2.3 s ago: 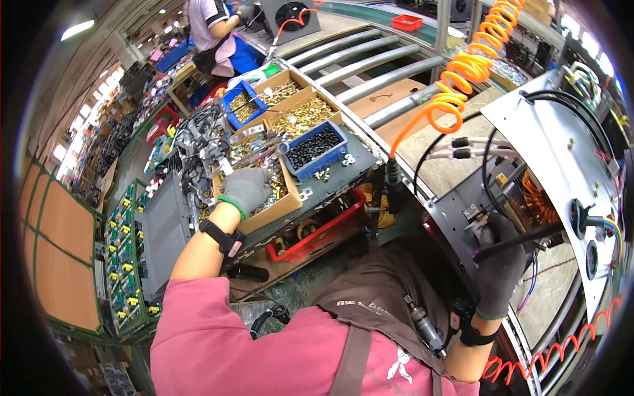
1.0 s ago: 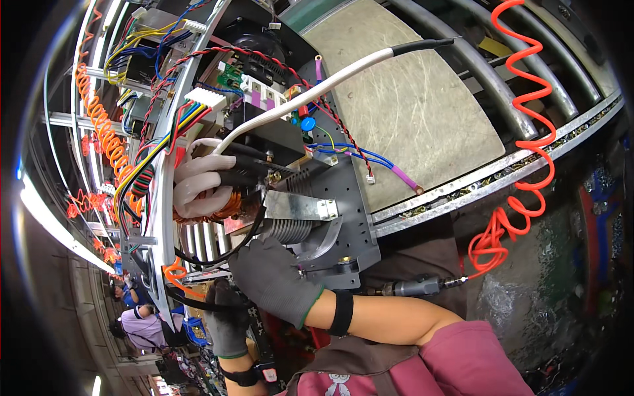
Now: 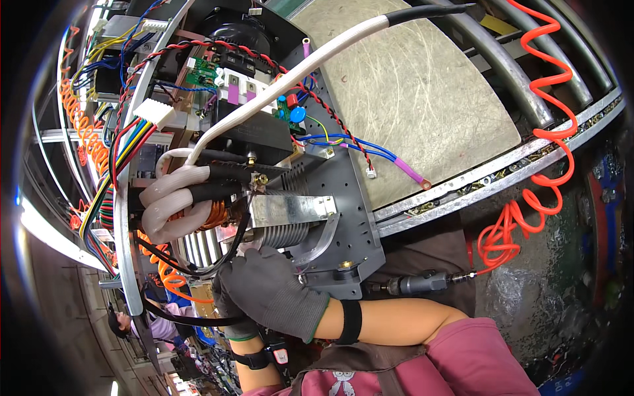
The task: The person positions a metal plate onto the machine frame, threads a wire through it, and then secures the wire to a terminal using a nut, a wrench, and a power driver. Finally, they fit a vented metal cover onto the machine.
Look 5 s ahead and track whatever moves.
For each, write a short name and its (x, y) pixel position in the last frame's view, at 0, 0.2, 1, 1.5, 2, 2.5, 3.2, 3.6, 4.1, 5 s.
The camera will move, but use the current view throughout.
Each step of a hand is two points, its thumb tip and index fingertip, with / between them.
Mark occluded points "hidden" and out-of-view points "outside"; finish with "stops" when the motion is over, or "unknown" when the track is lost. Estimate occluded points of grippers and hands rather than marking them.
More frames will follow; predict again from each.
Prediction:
thick black cable: (188, 320) (189, 321) (196, 321) (209, 314) (191, 320) (198, 318) (225, 297) (236, 268) (275, 240) (274, 252)
left hand: (220, 236)/(216, 240) (246, 272)/(239, 269) (253, 283)/(243, 272) (255, 278)/(245, 260) (232, 253)/(221, 242) (255, 281)/(242, 268) (255, 269)/(246, 256) (256, 264)/(246, 253) (260, 268)/(248, 259) (258, 271)/(245, 264)
right hand: (240, 287)/(241, 278) (237, 287)/(238, 277) (242, 284)/(242, 273) (252, 274)/(251, 269) (248, 280)/(250, 273) (252, 281)/(251, 274) (255, 267)/(256, 263) (259, 265)/(253, 255) (265, 264)/(254, 249) (257, 265)/(255, 254)

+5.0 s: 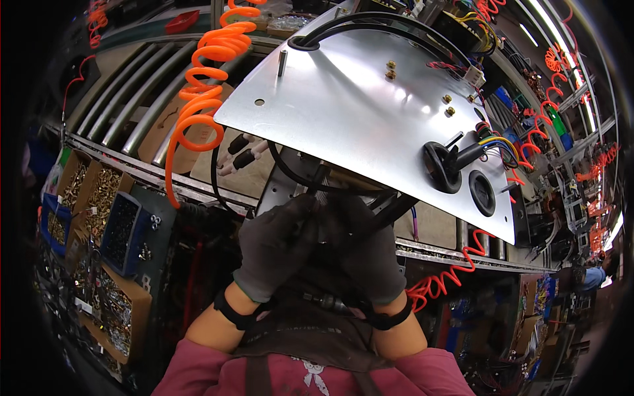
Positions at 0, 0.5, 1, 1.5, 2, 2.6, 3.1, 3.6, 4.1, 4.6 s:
machine chassis with silver top plate: (367, 129) (367, 129) (367, 129) (367, 129) (367, 129) (367, 129) (359, 135) (364, 141) (376, 144) (365, 87)
thick black cable: (386, 216) (386, 214) (386, 210) (342, 213) (298, 216) (293, 206) (278, 155) stops
left hand: (311, 217)/(312, 201) (309, 219)/(311, 199) (308, 223)/(311, 200) (285, 211)/(295, 190) (272, 204)/(268, 185) (267, 222)/(263, 194) (294, 217)/(262, 177) (286, 212)/(265, 192) (297, 214)/(268, 191) (271, 166)/(253, 142)
right hand: (329, 212)/(330, 202) (334, 216)/(335, 203) (325, 228)/(329, 205) (317, 222)/(322, 202) (314, 213)/(316, 208) (381, 235)/(386, 216) (388, 249)/(383, 237) (390, 252)/(382, 237) (391, 247)/(380, 235) (362, 212)/(352, 200)

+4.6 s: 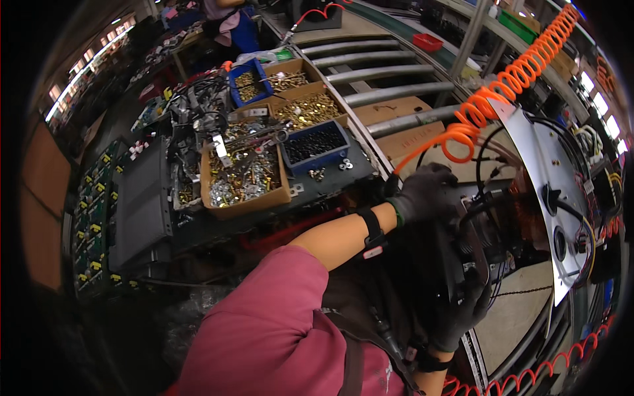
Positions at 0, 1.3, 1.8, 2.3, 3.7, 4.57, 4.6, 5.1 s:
machine chassis with silver top plate: (540, 203) (528, 211) stops
pneumatic screwdriver: (387, 335) (376, 326) (355, 320) (366, 332) (374, 328) stops
left hand: (451, 206)/(452, 181) (207, 232)/(193, 219) (186, 218)/(179, 211) (270, 263)/(271, 253) (294, 197)/(297, 187) (296, 186)/(298, 187) (297, 186)/(299, 186) (450, 269)/(448, 263)
right hand: (476, 286)/(474, 274) (371, 340)/(382, 325) (356, 333)/(367, 318) (377, 329)/(388, 312) (473, 332)/(482, 324) (474, 337)/(483, 329) (474, 338)/(483, 330) (469, 328)/(470, 315)

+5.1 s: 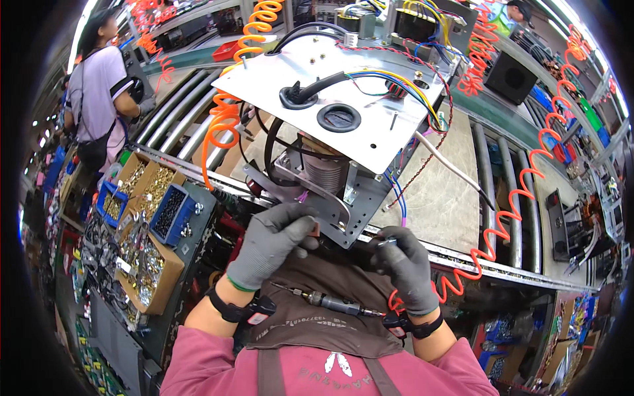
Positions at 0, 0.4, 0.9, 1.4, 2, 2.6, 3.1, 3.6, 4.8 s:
machine chassis with silver top plate: (342, 114) (342, 114) (341, 116) (342, 116) (345, 115) (345, 114) (348, 114) (355, 114) (361, 109)
small silver bolt: (387, 242) (400, 219) (377, 177) (417, 186) hidden hidden hidden hidden hidden
left hand: (304, 221)/(309, 216) (274, 205)/(288, 205) (268, 182)/(275, 175) (280, 177)/(283, 174) (280, 134)/(289, 136) (286, 127)/(296, 126) (280, 135)/(289, 135) (245, 173)/(263, 171) (317, 250)/(332, 237)
right hand: (387, 246)/(381, 235) (407, 220)/(397, 220) (385, 181)/(376, 176) (423, 186)/(412, 182) (377, 191)/(375, 186) (365, 203)/(363, 191) (439, 129)/(450, 107) (450, 94)/(452, 81) (319, 270)/(316, 257)

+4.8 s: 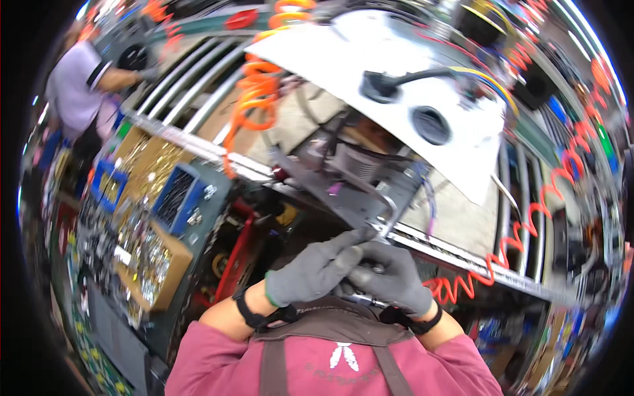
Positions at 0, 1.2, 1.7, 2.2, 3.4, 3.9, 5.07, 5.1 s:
blue capacitor with yellow-green lead wire: hidden hidden hidden (543, 306) (401, 267) (414, 254) (429, 216) (427, 215)
small silver bolt: hidden hidden hidden hidden (426, 253) (426, 253) (409, 218) (407, 217)
left hand: (358, 254)/(366, 235) (367, 280)/(356, 282) (343, 273)/(340, 272) (433, 303)/(432, 300) (411, 256)/(406, 257) (417, 259)/(413, 261) (383, 218)/(379, 217) (381, 218)/(377, 215)
right hand: (353, 272)/(348, 257) (549, 338)/(552, 338) (560, 329)/(557, 330) (539, 307)/(545, 300) (431, 261)/(437, 241) (430, 262)/(436, 239) (414, 222)/(406, 212) (412, 222)/(405, 211)

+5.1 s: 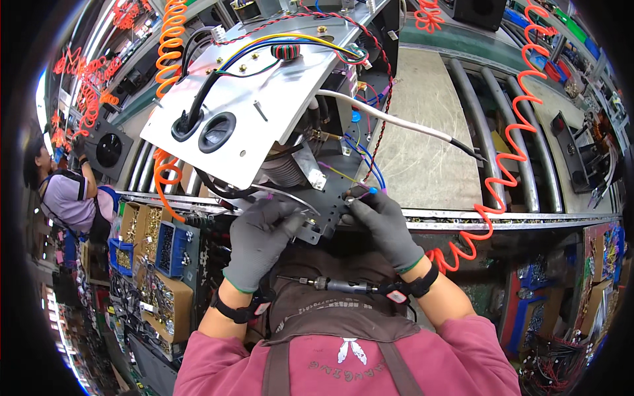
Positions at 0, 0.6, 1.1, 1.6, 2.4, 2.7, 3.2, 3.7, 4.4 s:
blue capacitor with yellow-green lead wire: (372, 190) (326, 198) (327, 211) (333, 208) (332, 209) (333, 212) (334, 216) (338, 221) (350, 230)
small silver bolt: (350, 200) (317, 208) hidden hidden hidden hidden hidden hidden hidden
left hand: (301, 214)/(303, 212) (311, 220)/(309, 212) (310, 217)/(308, 211) (313, 213)/(306, 212) (309, 215)/(304, 211) (303, 218)/(300, 211) (233, 180)/(229, 169) (244, 191)/(235, 180) (246, 196)/(236, 178)
right hand: (354, 203)/(347, 195) (325, 210)/(319, 195) (329, 219)/(314, 200) (325, 214)/(315, 196) (321, 216)/(312, 198) (321, 216)/(314, 198) (323, 220)/(315, 204) (328, 224)/(323, 212) (331, 212)/(329, 208)

